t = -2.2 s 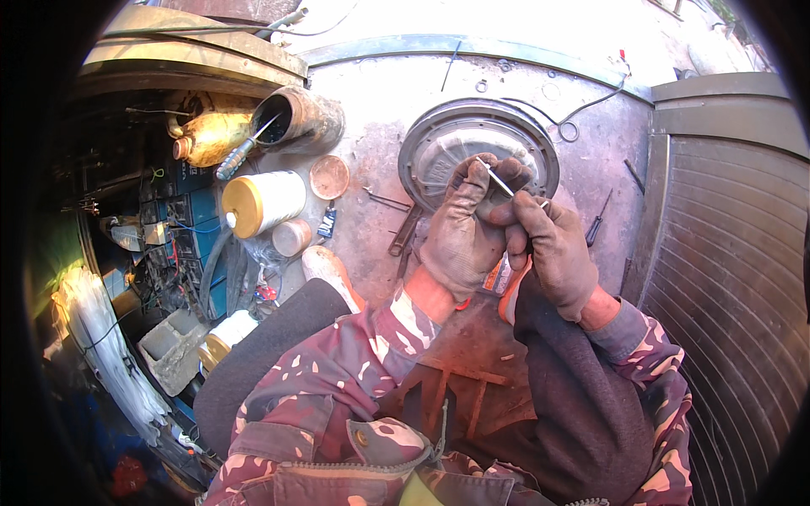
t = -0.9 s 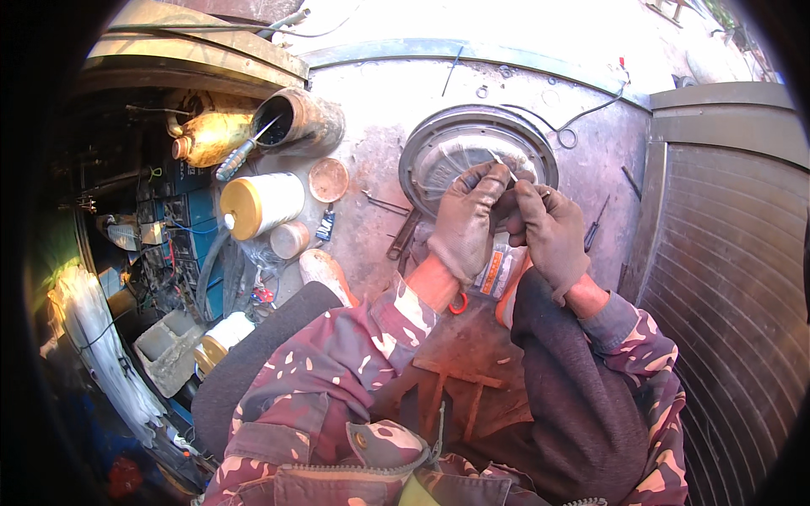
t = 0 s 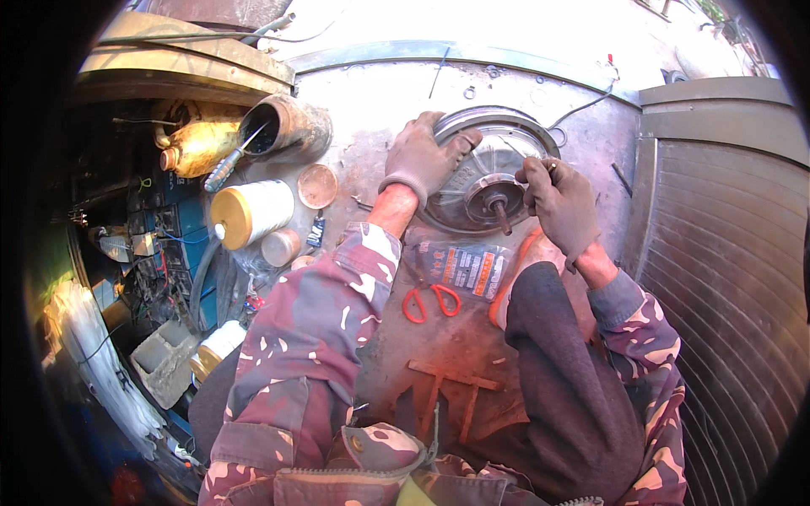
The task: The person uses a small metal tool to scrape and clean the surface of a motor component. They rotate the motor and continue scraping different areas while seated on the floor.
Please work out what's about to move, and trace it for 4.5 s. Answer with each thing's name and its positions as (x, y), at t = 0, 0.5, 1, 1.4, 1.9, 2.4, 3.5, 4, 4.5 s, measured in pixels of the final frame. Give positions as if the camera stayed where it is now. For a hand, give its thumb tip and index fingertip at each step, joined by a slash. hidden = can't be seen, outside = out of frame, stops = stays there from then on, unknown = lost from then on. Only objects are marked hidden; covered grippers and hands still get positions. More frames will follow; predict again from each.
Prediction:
small metal hex key: (519, 153) hidden hidden hidden hidden hidden (540, 154) (536, 152) (543, 163)
left hand: (475, 136)/(432, 119) (499, 127)/(451, 114) (503, 127)/(455, 115) (503, 127)/(454, 114) (507, 127)/(454, 114) (501, 130)/(453, 116) (496, 133)/(447, 118) stops
right hand: (529, 161)/(522, 180) (552, 151)/(547, 171) (553, 149)/(550, 169) (550, 147)/(563, 159) (546, 131)/(550, 153) (543, 128)/(537, 158) (544, 163)/(548, 148) (543, 162)/(545, 164) (537, 172)/(552, 153)

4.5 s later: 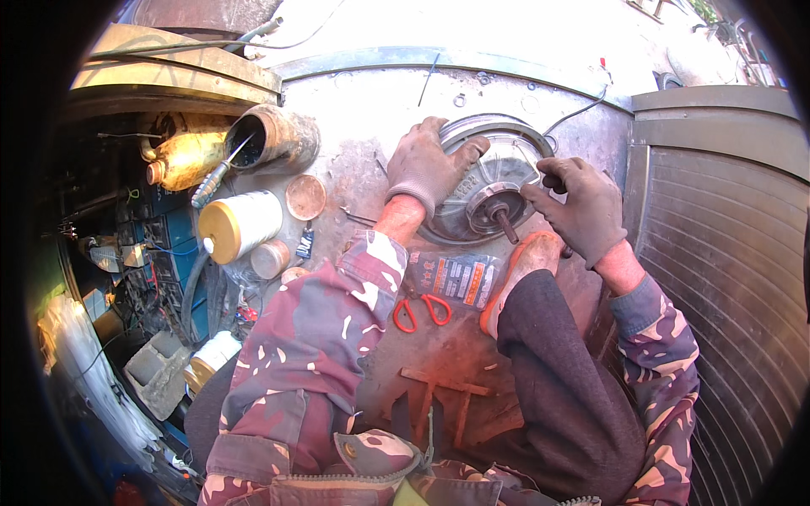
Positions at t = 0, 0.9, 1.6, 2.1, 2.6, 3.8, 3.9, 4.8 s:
small metal hex key: (534, 175) (533, 168) (534, 169) (530, 164) (528, 167) (523, 163) (529, 171) (521, 163)
right hand: (529, 185)/(544, 164) (538, 177)/(555, 169) (528, 178)/(544, 174) (547, 165)/(558, 160) (535, 162)/(526, 184) (530, 167)/(531, 191) (527, 176)/(544, 180) (528, 164)/(527, 183)

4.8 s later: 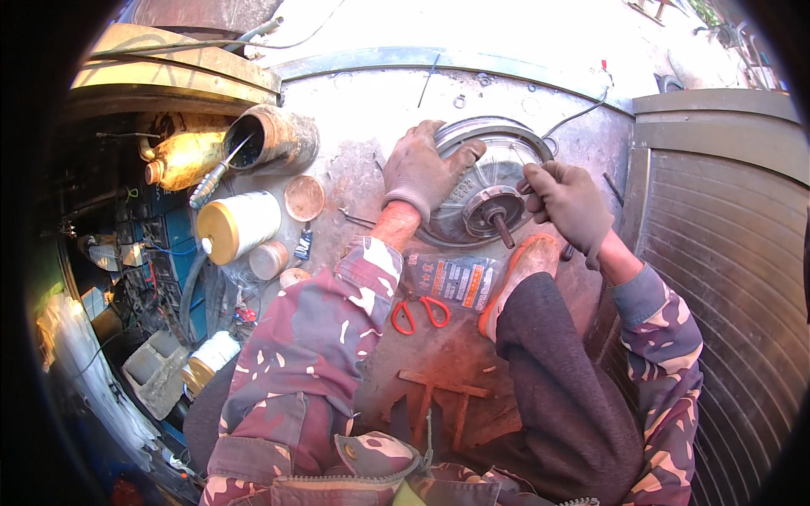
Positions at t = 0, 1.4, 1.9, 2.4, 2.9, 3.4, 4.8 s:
right hand: (528, 166)/(527, 186) (530, 162)/(517, 188) (536, 160)/(534, 167) (531, 177)/(544, 174) (518, 184)/(537, 165) (536, 168)/(529, 184) (531, 159)/(521, 187)

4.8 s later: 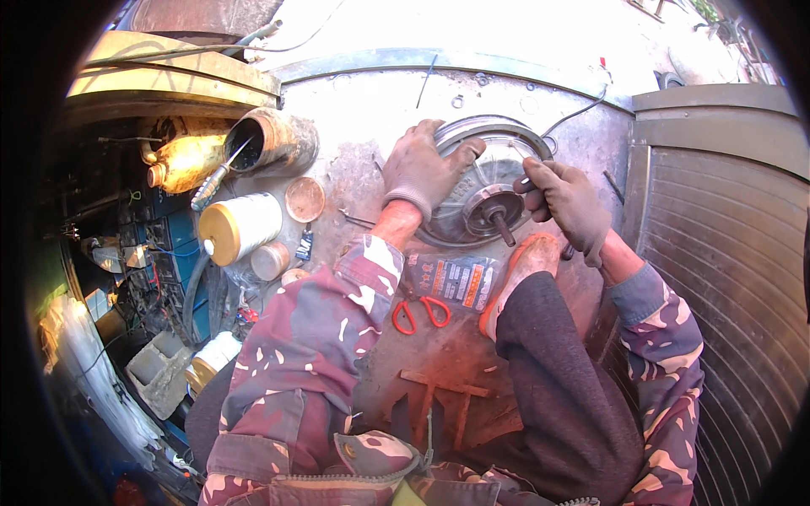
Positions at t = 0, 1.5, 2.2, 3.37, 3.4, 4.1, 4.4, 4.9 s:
small metal hex key: (521, 161) (534, 138) (525, 135) (528, 135) (528, 136) (537, 143) (534, 146) (532, 149)
right hand: (529, 158)/(519, 186) (526, 150)/(523, 148) (522, 150)/(525, 148) (529, 101)/(535, 118) (531, 103)/(537, 121) (542, 147)/(548, 132) (532, 153)/(546, 139) (526, 157)/(541, 147)

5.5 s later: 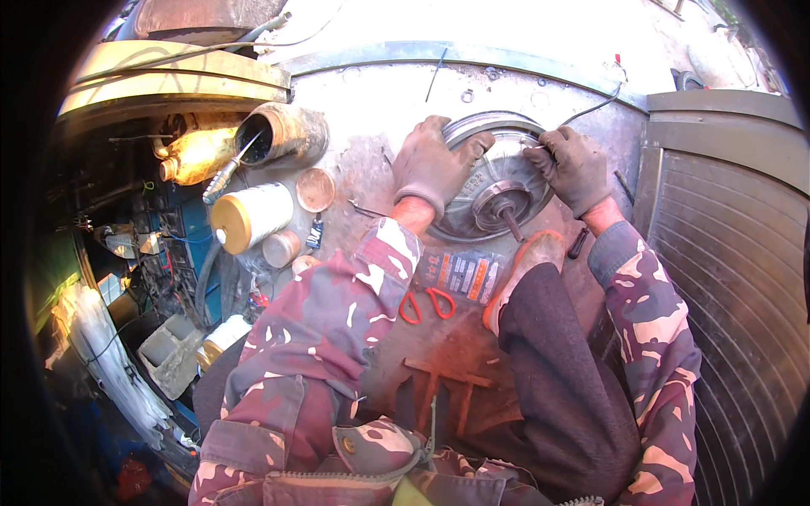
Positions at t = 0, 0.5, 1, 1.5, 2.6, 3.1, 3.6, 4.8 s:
round metal hub motor with axle: (489, 178) (486, 177) (485, 178) (478, 178) (464, 179) (463, 176) (464, 160) (499, 165)
left hand: (490, 141)/(440, 125) (492, 141)/(441, 126) (493, 141)/(443, 126) (481, 146)/(436, 130) (420, 153)/(406, 143) (404, 139)/(397, 143) (401, 105)/(397, 122) (504, 91)/(479, 93)
right hand: (527, 150)/(542, 144) (525, 150)/(540, 147) (524, 151)/(543, 149) (527, 161)/(528, 151) (552, 163)/(543, 165) (552, 149)/(541, 149) (558, 151)/(550, 149) (568, 178)/(564, 179)

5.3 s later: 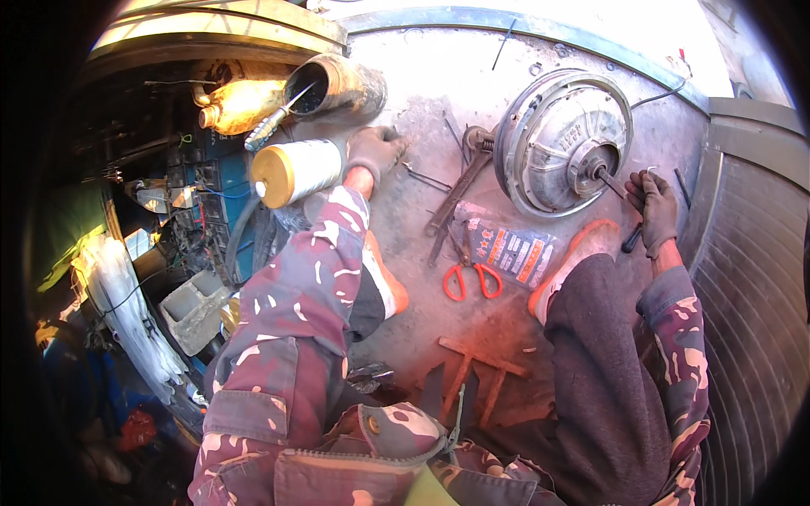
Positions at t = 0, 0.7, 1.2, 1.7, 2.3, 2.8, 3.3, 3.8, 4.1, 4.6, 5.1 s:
round metal hub motor with axle: (563, 144) (563, 144) (563, 144) (563, 144) (563, 144) (563, 144) (563, 144) (569, 133) (565, 128) stops
small metal hex key: (649, 171) (675, 188) (632, 205) (610, 212) (588, 213) (584, 213) (632, 213) (620, 215) (613, 201) (615, 195) (627, 173)
small silver screw: hidden hidden (489, 147) (574, 202) (565, 192) (568, 195) (617, 192) (605, 200) (600, 190) (603, 185) (613, 162)
left hand: (405, 138)/(396, 140) (404, 157)/(399, 169) (470, 143)/(482, 140) (556, 192)/(579, 196) (545, 182)/(563, 186) (552, 185)/(567, 182) (558, 121)/(514, 76) (553, 78)/(521, 51) (548, 67)/(519, 45) (546, 60)/(521, 39) (543, 61)/(526, 44)
right hand: (646, 174)/(642, 172) (666, 191)/(660, 177) (650, 200)/(642, 189) (625, 219)/(621, 203) (596, 229)/(608, 227) (591, 228)/(598, 226) (640, 229)/(639, 229) (629, 228)/(633, 228) (622, 214)/(625, 214) (625, 206)/(628, 206) (636, 184)/(640, 182)

